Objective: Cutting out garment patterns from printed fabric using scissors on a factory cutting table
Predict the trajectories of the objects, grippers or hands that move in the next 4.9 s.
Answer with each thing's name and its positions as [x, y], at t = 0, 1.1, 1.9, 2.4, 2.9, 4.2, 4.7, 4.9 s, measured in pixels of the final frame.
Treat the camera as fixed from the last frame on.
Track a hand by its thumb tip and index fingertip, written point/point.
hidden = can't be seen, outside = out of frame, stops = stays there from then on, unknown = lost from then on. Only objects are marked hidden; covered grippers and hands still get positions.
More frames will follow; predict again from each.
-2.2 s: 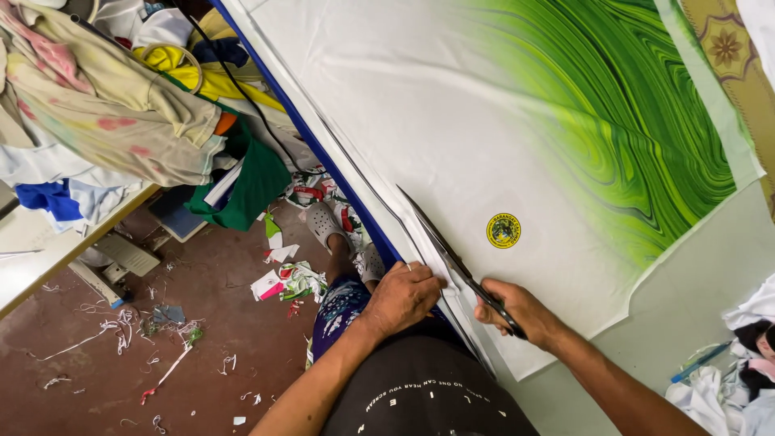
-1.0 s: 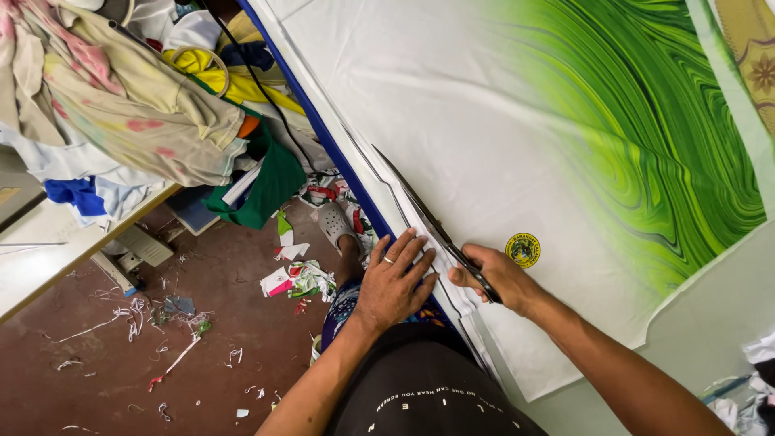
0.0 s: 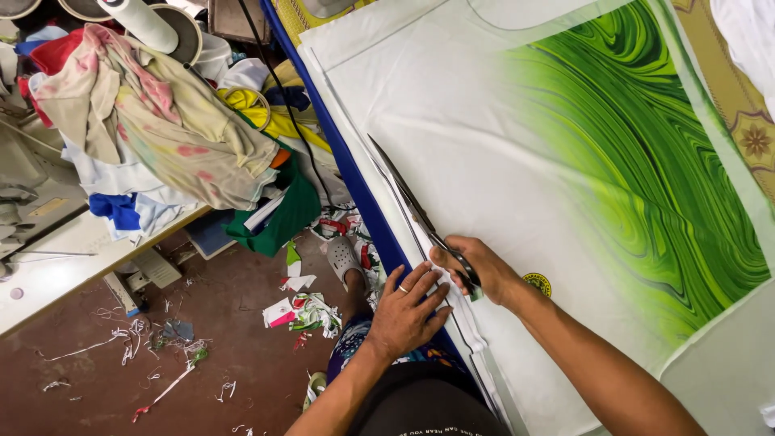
large black scissors: [429, 228] [405, 202] [402, 205] [368, 200] [323, 116] outside outside outside
green swirl printed fabric panel: [545, 200] [549, 200] [548, 182] [548, 182] [539, 202] [542, 192] stops
narrow white fabric strip: [451, 309] [447, 313] [400, 292] hidden hidden hidden hidden hidden
left hand: [451, 304]/[449, 289] [449, 306]/[448, 290] [379, 287]/[378, 287] [197, 203]/[201, 212] [358, 57]/[356, 46] [362, 40]/[361, 31] stops
right hand: [422, 249]/[445, 268] [403, 222]/[429, 236] [395, 236]/[435, 238] [360, 277]/[375, 294] [320, 203]/[313, 212] [317, 111]/[319, 144] [337, 80]/[338, 114] [358, 44]/[352, 87]

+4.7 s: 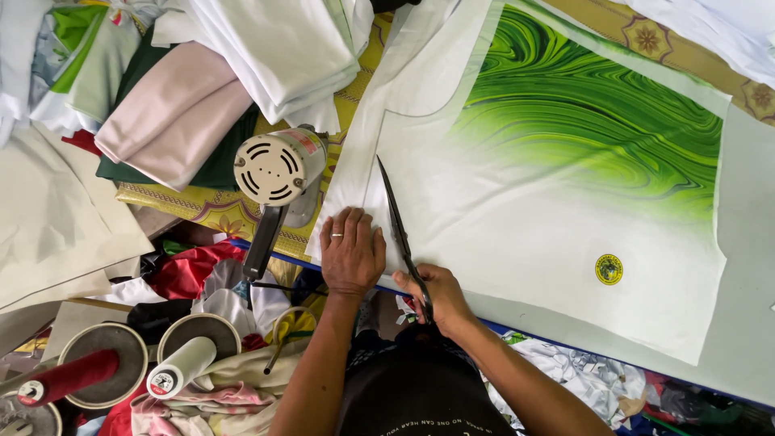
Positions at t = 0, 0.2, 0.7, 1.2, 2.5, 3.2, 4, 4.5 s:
large black scissors: [404, 246] [402, 224] [396, 198] [409, 193] outside stops
green swirl printed fabric panel: [542, 176] [542, 176] [541, 173] [537, 171] [516, 166] [505, 146] [497, 154] [492, 198]
left hand: [378, 227]/[370, 219] [379, 227]/[370, 218] [379, 227]/[371, 219] [379, 231]/[369, 216] [535, 300]/[537, 293] [484, 202]/[489, 199] [462, 230]/[466, 221] [483, 233]/[498, 225]
right hand: [392, 273]/[409, 293] [391, 240]/[403, 266] [379, 215]/[398, 233] [385, 202]/[400, 226] [748, 419]/[743, 402] [749, 248]/[742, 246] [692, 300]/[684, 287] [689, 346]/[683, 329]

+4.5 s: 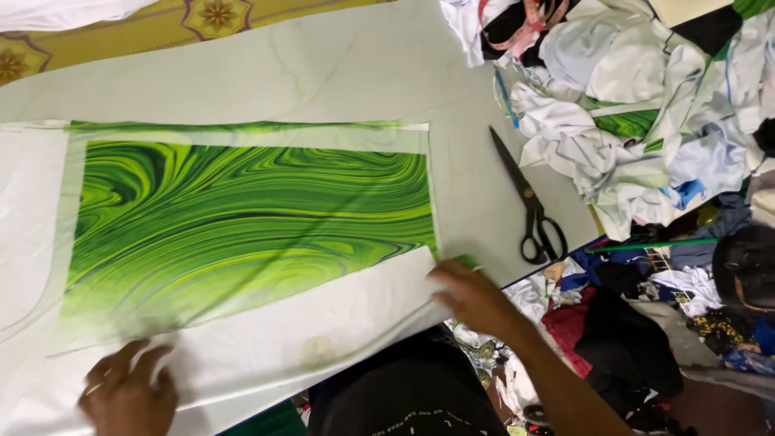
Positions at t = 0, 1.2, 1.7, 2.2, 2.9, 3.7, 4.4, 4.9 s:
large black scissors: [530, 203] [481, 147] [474, 145] [476, 142] [440, 138] [398, 133] [354, 132] [322, 124]
green swirl printed fabric panel: [236, 254] [260, 220] [261, 221] [260, 220] [250, 218] [218, 236] [206, 243] [207, 242]
left hand: [152, 365]/[165, 342] [393, 209]/[372, 189] [394, 210]/[372, 189] [393, 209]/[372, 189] [392, 209]/[371, 190] [391, 209]/[367, 188] [194, 178]/[155, 168] [195, 176]/[154, 168]
right hand: [436, 296]/[430, 278] [524, 177]/[513, 165] [515, 178]/[509, 162] [512, 172]/[523, 156] [474, 177]/[478, 155] [435, 170]/[454, 151] [401, 172]/[417, 151] [368, 164]/[388, 144]

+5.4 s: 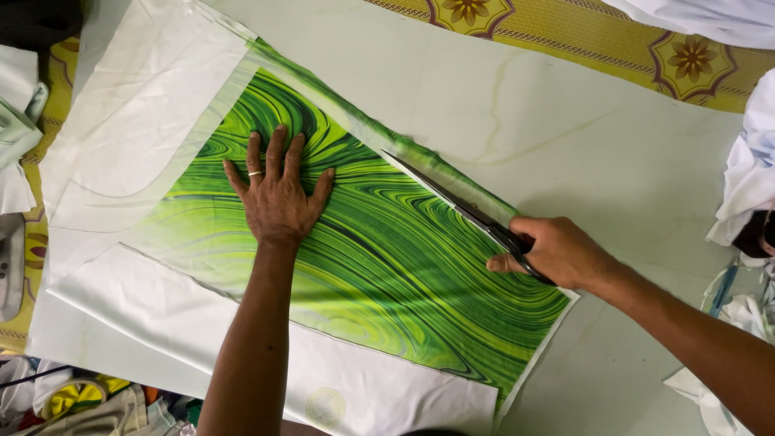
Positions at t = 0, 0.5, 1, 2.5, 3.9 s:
large black scissors: [480, 219] [445, 193] [416, 177] [338, 126] [525, 246]
right hand: [486, 265]/[524, 257] [458, 244]/[498, 235] [429, 224]/[469, 218] [351, 175]/[397, 168] [507, 306]/[542, 301]

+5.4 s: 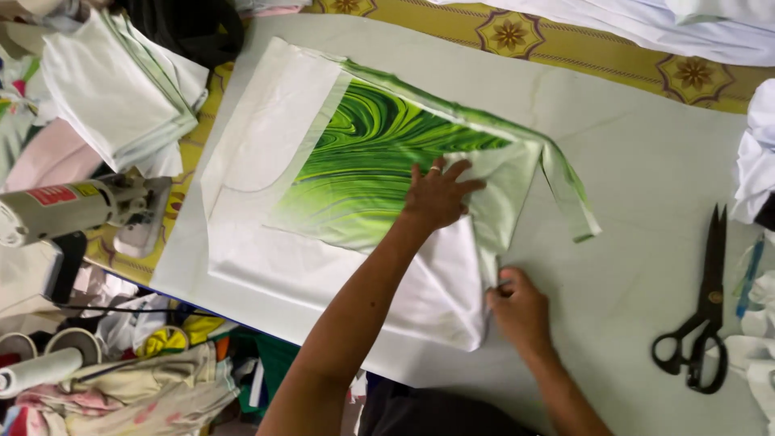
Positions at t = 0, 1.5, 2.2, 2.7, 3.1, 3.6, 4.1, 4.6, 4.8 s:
large black scissors: [706, 312] [598, 434] [469, 408] [477, 407] [488, 401] [513, 383] [532, 361] [545, 333] [540, 314]
green swirl printed fabric panel: [369, 188] [518, 206] [502, 211] [506, 205] [508, 204] [535, 202] [532, 196] [527, 196] [530, 190]
left hand: [467, 211]/[483, 181] [471, 332]/[482, 310] [463, 331]/[469, 308] [462, 330]/[468, 305] [465, 330]/[470, 307] [474, 331]/[474, 293] [469, 320]/[458, 273] stops
right hand: [493, 293]/[500, 277] outside outside outside [453, 424]/outside [482, 417]/outside [515, 406]/[547, 426] [539, 378]/[563, 390] [536, 356]/[558, 365]

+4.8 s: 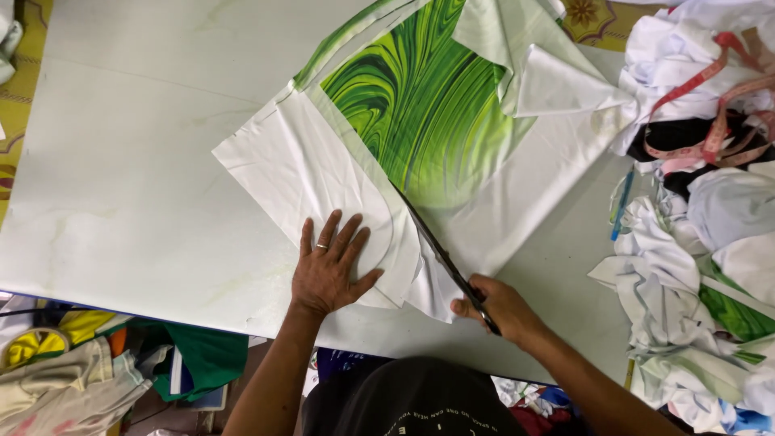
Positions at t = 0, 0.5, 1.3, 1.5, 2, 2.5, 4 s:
large black scissors: [446, 262] [430, 233] [395, 185] [384, 171] [363, 147] [341, 127] [383, 166]
green swirl printed fabric panel: [430, 136] [426, 127] [420, 123] [418, 122] [424, 115] [437, 106] [448, 99]
curved white fabric offcut: [317, 188] [313, 186] [309, 182] [308, 180] [307, 180] [305, 184] [222, 189]
left hand: [380, 271]/[369, 229] [379, 269]/[368, 226] [378, 268]/[367, 226] [377, 269]/[366, 226] [376, 269]/[365, 226] [375, 268]/[364, 226] [319, 101]/[321, 99]
right hand: [445, 302]/[466, 307] [431, 269]/[452, 275] [395, 215]/[424, 224] [380, 202]/[410, 209] [362, 178]/[393, 183] [339, 156]/[370, 166] [392, 193]/[411, 207]

